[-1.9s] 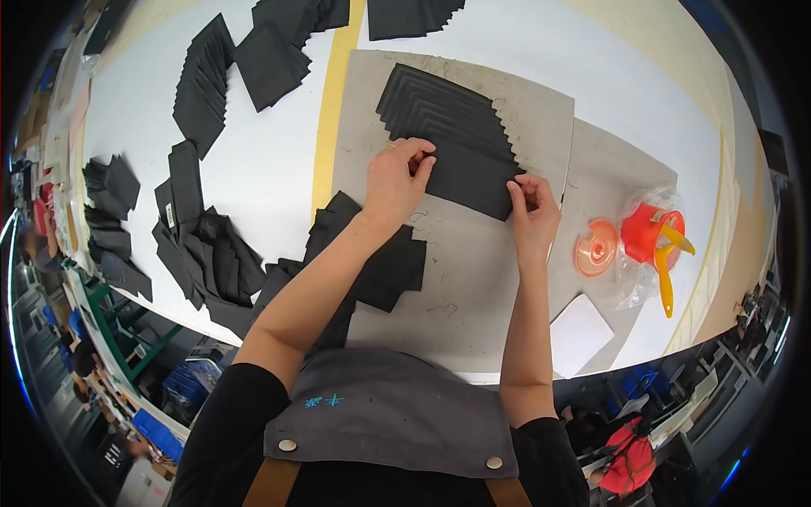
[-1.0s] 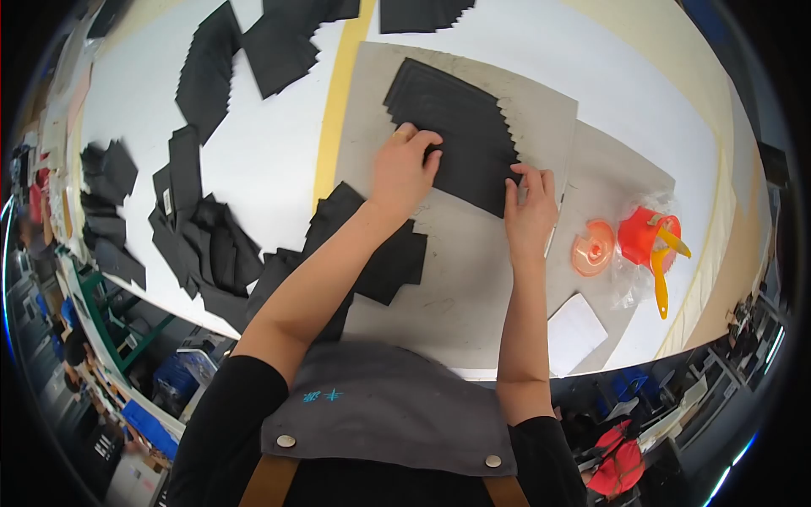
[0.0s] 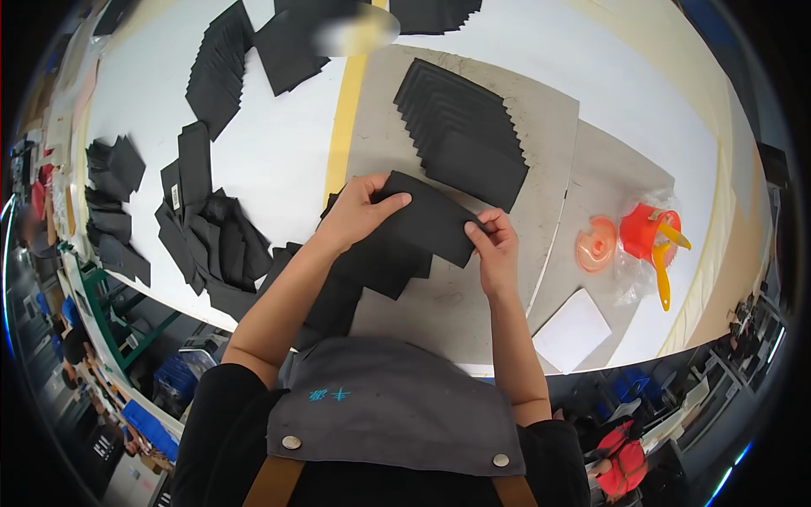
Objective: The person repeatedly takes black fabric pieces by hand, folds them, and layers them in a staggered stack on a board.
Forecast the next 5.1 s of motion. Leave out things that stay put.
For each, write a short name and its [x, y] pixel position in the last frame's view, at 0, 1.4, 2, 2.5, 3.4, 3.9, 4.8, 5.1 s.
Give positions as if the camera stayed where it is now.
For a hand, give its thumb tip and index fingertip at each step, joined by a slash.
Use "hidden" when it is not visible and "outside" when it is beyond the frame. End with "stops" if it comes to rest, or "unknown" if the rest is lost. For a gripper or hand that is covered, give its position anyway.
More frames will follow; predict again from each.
black fabric piece: [428, 219] [475, 213] [484, 201] [484, 184] [482, 183] stops
black fabric piece: hidden hidden hidden hidden hidden hidden [366, 248] [406, 239]
left hand: [409, 198]/[406, 199] [445, 172]/[444, 174] [447, 170]/[442, 163] [450, 155]/[448, 147] [451, 156]/[450, 148] [449, 155]/[448, 145] [341, 238]/[338, 230] [371, 206]/[373, 189]
right hand: [467, 225]/[474, 217] [508, 234]/[529, 235] [523, 212]/[542, 197] [519, 192]/[523, 183] [518, 190]/[524, 179] [497, 188]/[499, 179] [401, 255]/[400, 229] [447, 240]/[449, 235]

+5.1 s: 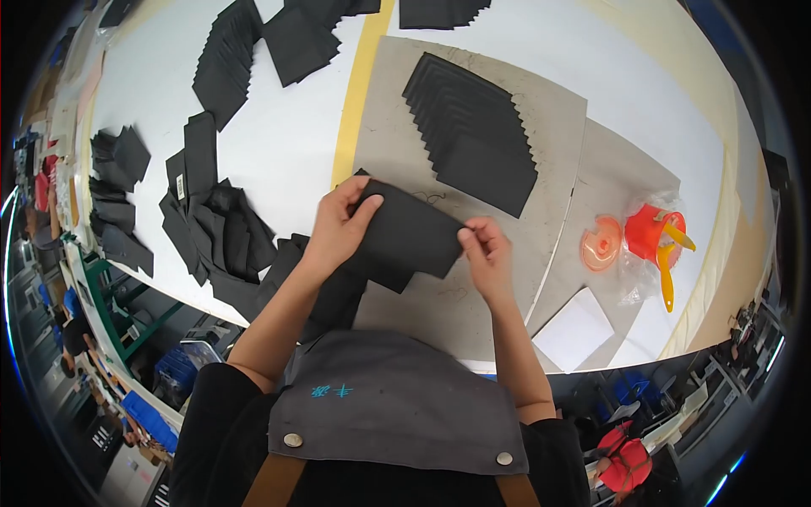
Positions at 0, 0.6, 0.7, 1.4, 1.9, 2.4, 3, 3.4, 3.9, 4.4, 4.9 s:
black fabric piece: [413, 231] [497, 187] [497, 186] [495, 186] [497, 178] [486, 195] stops
left hand: [378, 198]/[381, 182] [461, 158]/[462, 151] [460, 158]/[460, 151] [459, 159]/[459, 149] [458, 164]/[457, 151] [443, 225]/[451, 182] [364, 327]/[353, 325] [366, 368]/[362, 359] [369, 468]/[375, 459] outside outside
right hand: [454, 234]/[455, 229] [535, 186]/[550, 183] [535, 184]/[550, 179] [530, 185]/[550, 176] [473, 191]/[489, 152] [457, 196]/[468, 154] [457, 204]/[471, 162] [442, 346]/[437, 340] [392, 417]/[393, 410] [380, 444]/[383, 439] [391, 454]/[394, 449]

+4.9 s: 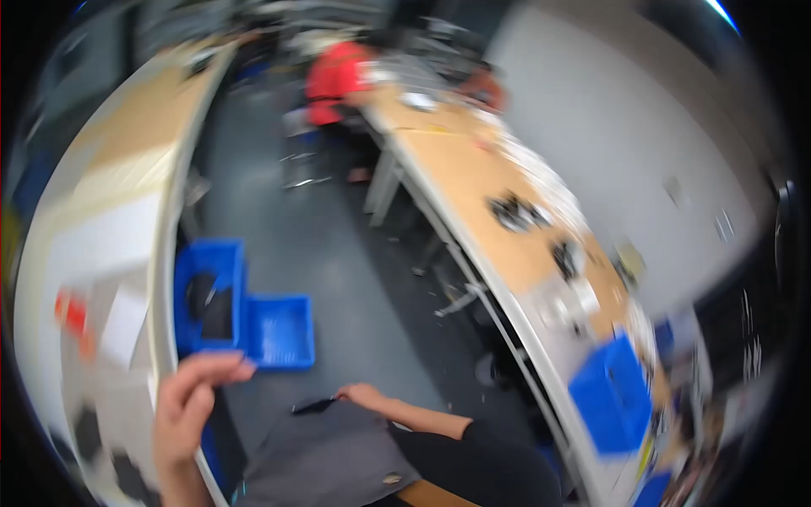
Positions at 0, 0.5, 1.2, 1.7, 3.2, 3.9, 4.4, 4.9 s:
black fabric piece: hidden hidden hidden [134, 483] [107, 425] [113, 423] stops
right hand: [339, 399]/[336, 396] [287, 400]/[281, 405] [171, 420]/[167, 418] [114, 422]/[112, 426] [89, 407]/[86, 408] [91, 407]/[88, 408] [92, 423]/[88, 424] [95, 421]/[90, 425]

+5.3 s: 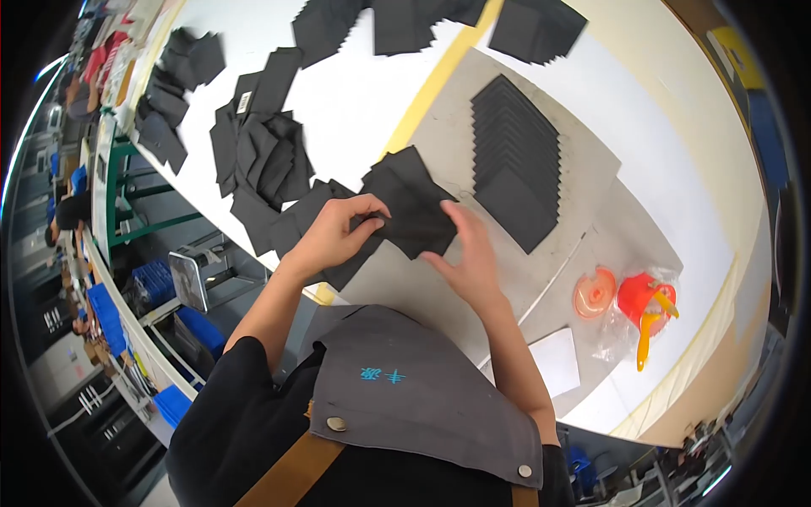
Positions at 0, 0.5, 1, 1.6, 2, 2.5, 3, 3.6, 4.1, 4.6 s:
black fabric piece: [414, 214] [504, 230] [515, 221] stops
left hand: [373, 228]/[381, 220] [485, 196]/[480, 191] [499, 189]/[498, 184] [499, 189]/[499, 183] [500, 191]/[499, 185] [499, 190]/[499, 185] [499, 189]/[497, 185] [498, 191]/[500, 178] [498, 192]/[499, 179] [463, 206]/[483, 193]
right hand: [432, 244]/[450, 205] [527, 252]/[533, 249] [544, 241]/[549, 236] [542, 240]/[549, 234] [547, 240]/[557, 231] [543, 239]/[554, 229] [546, 232]/[556, 223] [552, 229]/[555, 230] [552, 232]/[556, 228] [492, 219]/[505, 184]

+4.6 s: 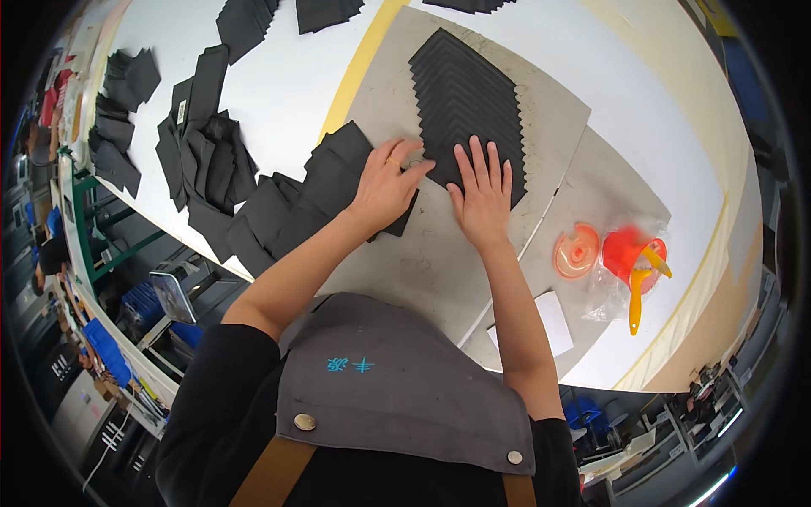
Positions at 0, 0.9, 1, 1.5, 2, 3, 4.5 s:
black fabric piece: hidden [376, 210] [376, 210] [356, 209] [356, 210] [378, 239] [408, 243]
left hand: [414, 177]/[434, 161] [322, 186]/[313, 160] [327, 186]/[319, 157] [337, 202]/[324, 195] [340, 209]/[333, 198] [347, 202]/[355, 199] [449, 171]/[457, 155]
right hand: [451, 186]/[458, 147] [421, 207]/[441, 159] [398, 214]/[421, 162] [378, 233]/[379, 181] [377, 233]/[377, 177] [398, 262]/[391, 253] [514, 212]/[521, 202]

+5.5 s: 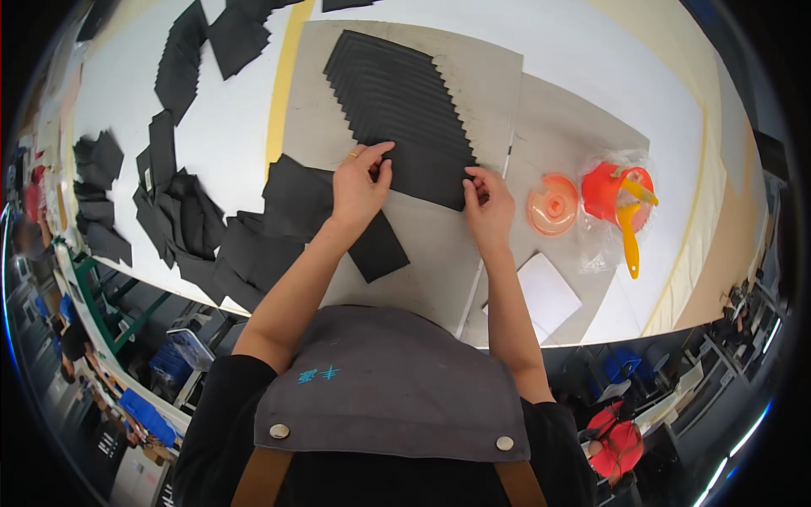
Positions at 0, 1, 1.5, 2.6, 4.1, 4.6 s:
black fabric piece: [428, 176] [415, 162] [414, 172] hidden hidden hidden
black fabric piece: [300, 188] [300, 188] [307, 191] [435, 185] [420, 177] [425, 177]
left hand: [388, 162]/[392, 145] [371, 171]/[369, 144] [279, 185]/[260, 170] [394, 170]/[388, 162] [372, 186]/[366, 167] [405, 204]/[408, 171]
right hand: [468, 182]/[471, 171] [416, 185]/[408, 164] [415, 185]/[407, 165] [470, 196]/[480, 191] [421, 190]/[419, 170] [424, 189]/[422, 169]

